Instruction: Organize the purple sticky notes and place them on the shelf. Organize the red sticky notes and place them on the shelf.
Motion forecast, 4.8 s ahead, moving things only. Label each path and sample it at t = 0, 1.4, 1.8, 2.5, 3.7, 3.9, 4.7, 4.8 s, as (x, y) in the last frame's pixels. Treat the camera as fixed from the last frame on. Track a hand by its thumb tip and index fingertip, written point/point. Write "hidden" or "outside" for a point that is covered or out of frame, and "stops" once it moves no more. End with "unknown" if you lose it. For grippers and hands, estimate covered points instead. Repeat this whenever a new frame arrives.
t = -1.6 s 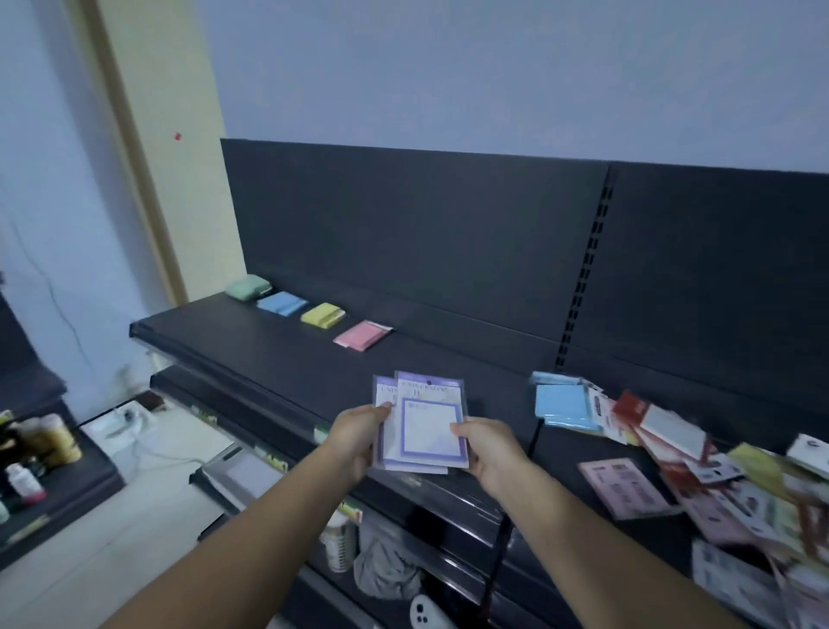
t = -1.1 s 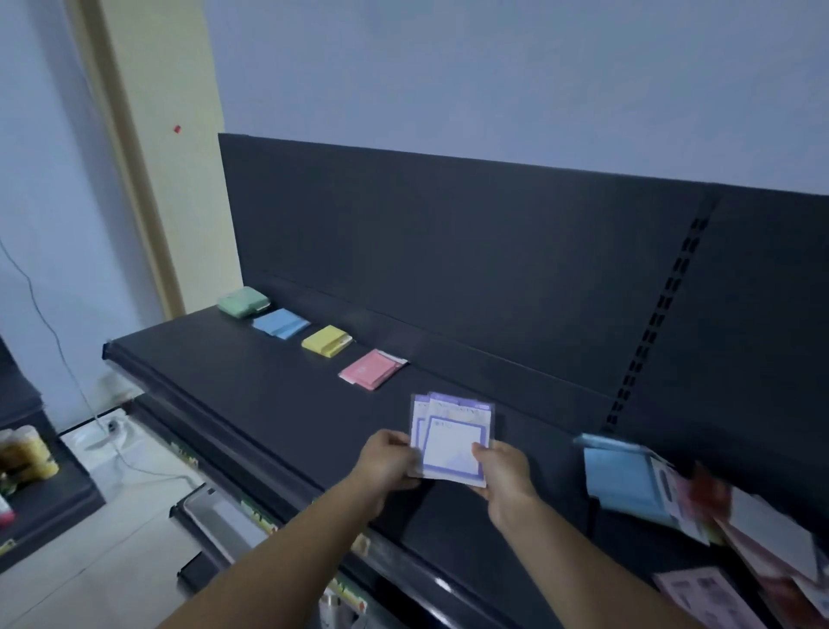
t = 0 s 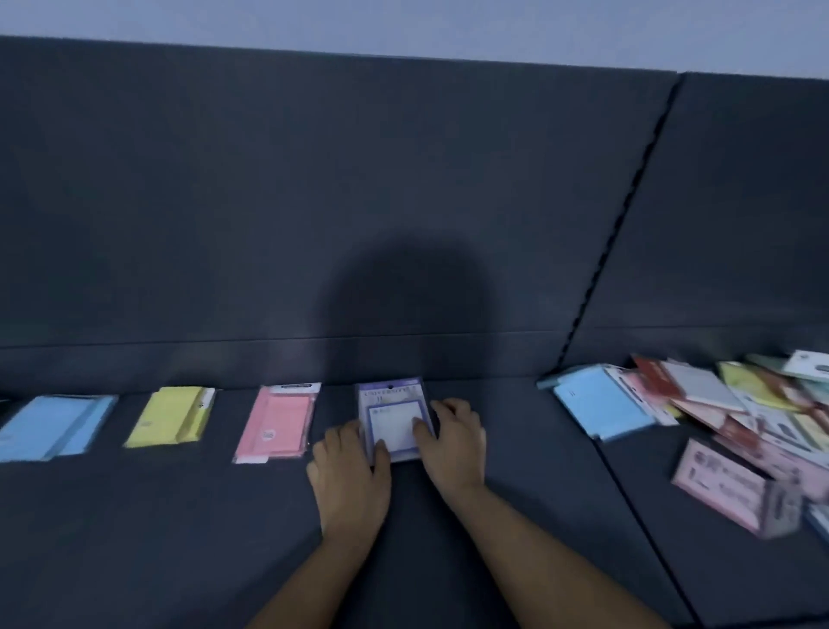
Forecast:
bunch of red-bordered sticky note packs: (690, 384) (684, 381) (693, 372) (652, 359) (499, 431) (497, 411) (504, 408) (509, 407)
left hand: (375, 436)/(359, 421) (684, 381)/(684, 397) (690, 376)/(690, 379) (633, 366)/(641, 373) (493, 409)/(477, 402) (514, 433)/(497, 396) (500, 416)/(492, 379) (510, 411)/(512, 384)
right hand: (419, 416)/(430, 402) (719, 416)/(711, 385) (733, 403)/(734, 376) (696, 382)/(700, 373) (519, 431)/(521, 405) (516, 418)/(514, 390) (530, 415)/(522, 394) (557, 424)/(552, 404)

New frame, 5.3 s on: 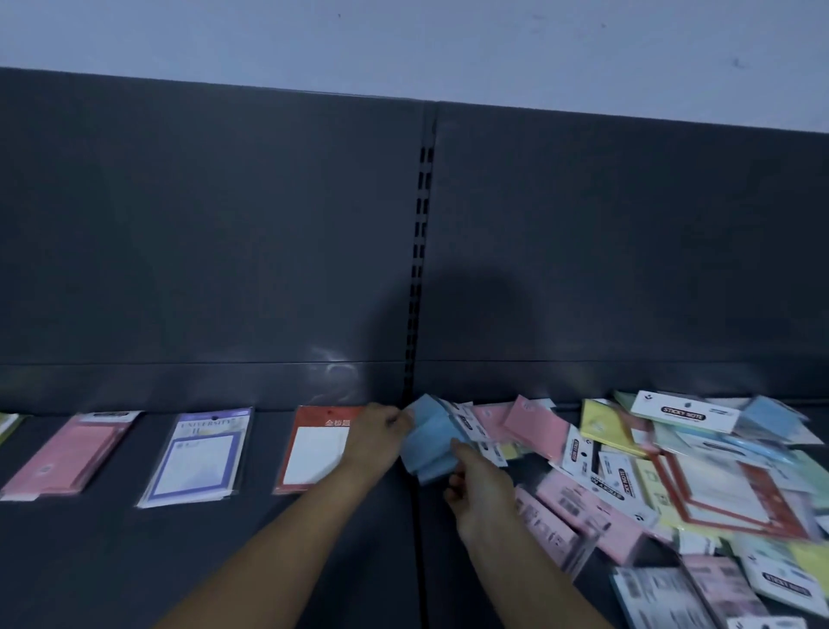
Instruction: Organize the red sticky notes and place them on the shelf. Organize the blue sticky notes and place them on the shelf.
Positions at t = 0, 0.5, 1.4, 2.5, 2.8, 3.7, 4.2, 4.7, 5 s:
blue sticky note pack: (429, 438) (433, 430) outside outside outside outside outside stops
blue sticky note pack with white header: (446, 441) (450, 442) outside outside outside outside stops
left hand: (410, 411)/(401, 441) (435, 438)/(414, 412) outside outside outside outside outside/(12, 576) outside outside
right hand: (446, 447)/(448, 453) (463, 440)/(460, 439) outside outside outside outside outside/(110, 605) outside outside

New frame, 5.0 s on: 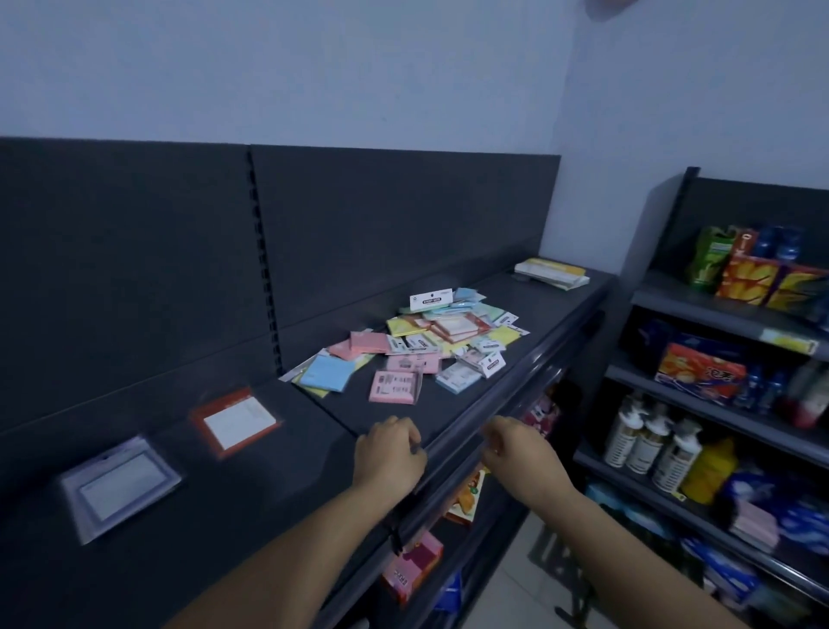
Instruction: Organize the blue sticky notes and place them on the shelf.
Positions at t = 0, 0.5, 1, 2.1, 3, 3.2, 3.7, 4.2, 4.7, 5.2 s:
pink sticky note pack with barcode back: (395, 386) (395, 386) (391, 371) (268, 401) outside outside outside outside outside outside
pink sticky note pack: (342, 349) (342, 349) (342, 349) (321, 328) outside outside outside outside outside outside
left hand: (416, 439)/(418, 434) (389, 377)/(384, 370) (406, 385)/(395, 353) (256, 390)/(260, 384) outside outside outside outside outside (207, 453)/(213, 438)
right hand: (485, 442)/(481, 433) (435, 373)/(429, 370) (401, 354)/(399, 353) (318, 328)/(319, 326) outside outside outside outside (11, 501)/(17, 487) (285, 418)/(285, 410)

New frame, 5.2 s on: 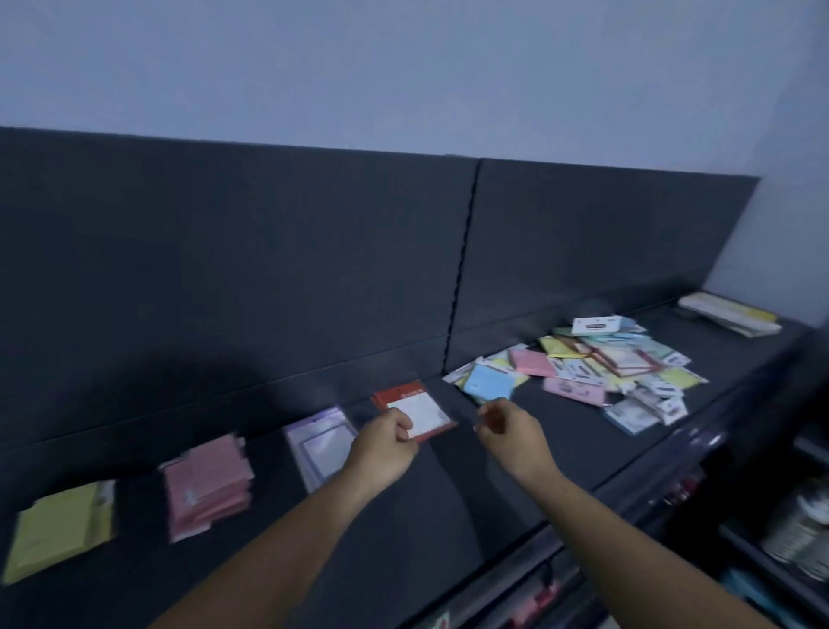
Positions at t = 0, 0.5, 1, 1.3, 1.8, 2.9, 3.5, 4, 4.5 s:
red-bordered sticky note pack: (624, 358) (624, 358) (624, 358) (624, 358) (624, 354) (598, 302) (566, 371) (578, 352) (582, 377)
purple-bordered sticky note pack: hidden hidden hidden hidden (649, 352) (639, 289) (613, 332) (669, 308) (638, 285)
left hand: (408, 440)/(414, 428) (622, 426)/(619, 420) (618, 390)/(613, 385) (598, 359)/(595, 356) (608, 336)/(611, 328) (590, 271)/(601, 282) (564, 329)/(575, 341) (577, 315)/(577, 317) (652, 279)/(649, 294)
right hand: (479, 425)/(477, 416) (736, 451)/(733, 445) (716, 417)/(712, 411) (676, 374)/(670, 370) (656, 356)/(655, 351) (650, 288)/(644, 270) (614, 328)/(619, 319) (673, 306)/(676, 300) (635, 295)/(635, 289)

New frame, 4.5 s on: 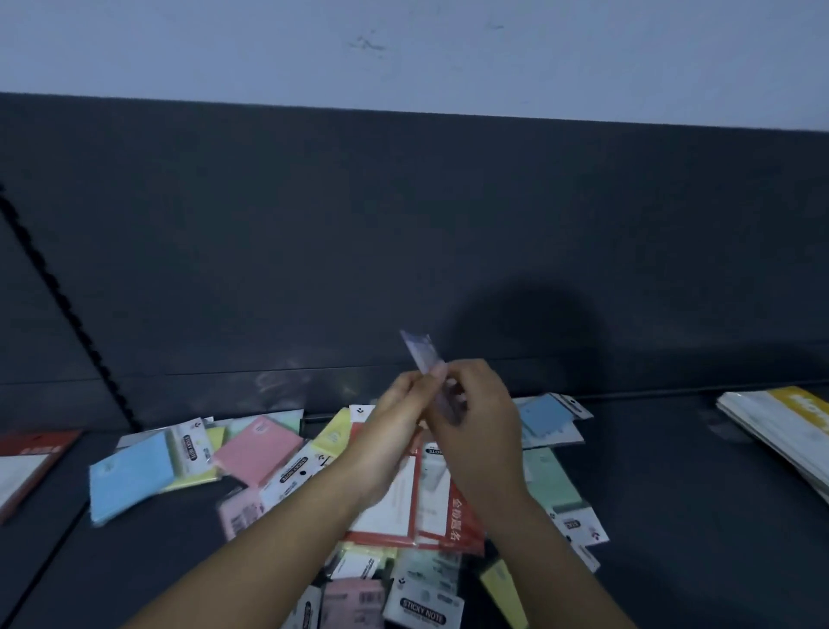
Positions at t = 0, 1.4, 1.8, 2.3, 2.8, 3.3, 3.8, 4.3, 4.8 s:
purple-bordered sticky note pack: (431, 374) (339, 437) (352, 431) (329, 426) (87, 495) outside outside outside outside
purple-bordered sticky note pack: hidden hidden (498, 522) (514, 460) (211, 453) outside outside outside outside
left hand: (447, 369)/(459, 396) (325, 417)/(340, 418) (338, 409)/(348, 410) (315, 404)/(328, 405) (65, 481)/(93, 472) outside outside outside outside
right hand: (427, 392)/(428, 380) (460, 500)/(461, 461) (467, 489)/(471, 456) (504, 419)/(528, 425) (222, 402)/(214, 410) outside outside outside outside

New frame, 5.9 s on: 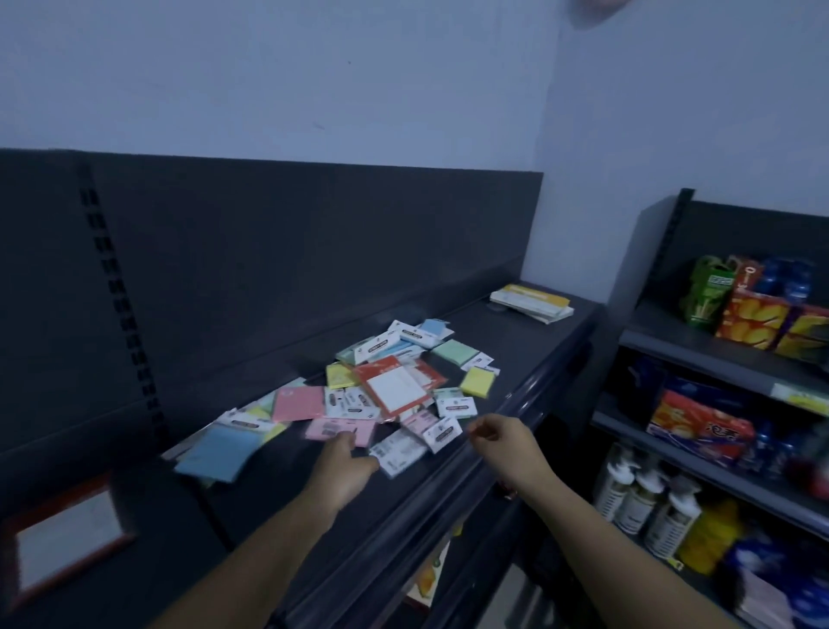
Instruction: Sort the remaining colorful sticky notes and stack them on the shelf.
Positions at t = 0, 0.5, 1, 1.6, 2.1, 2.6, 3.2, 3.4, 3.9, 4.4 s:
red-bordered sticky note pack: (392, 386) (392, 386) (397, 384) (347, 384) (295, 459) (52, 553) (25, 548) (12, 556) (68, 530) (55, 538)
red-bordered sticky note pack: (424, 376) (424, 376) (421, 369) (400, 375) (362, 419) (142, 495) (90, 512) (72, 531) (84, 521) (58, 534)
left hand: (374, 460)/(367, 440) (391, 406)/(381, 400) (382, 390)/(368, 380) (324, 385)/(328, 386) (261, 474)/(273, 463) (10, 588)/(28, 552) outside outside/(0, 552) (44, 518)/(28, 498) (232, 458)/(197, 441)
right hand: (475, 436)/(461, 434) (466, 393)/(458, 391) (427, 372)/(428, 367) (410, 361)/(411, 366) (389, 412)/(383, 406) (182, 476)/(167, 472) (115, 487)/(100, 482) (101, 502)/(90, 498) (132, 477)/(131, 465) (354, 421)/(345, 415)

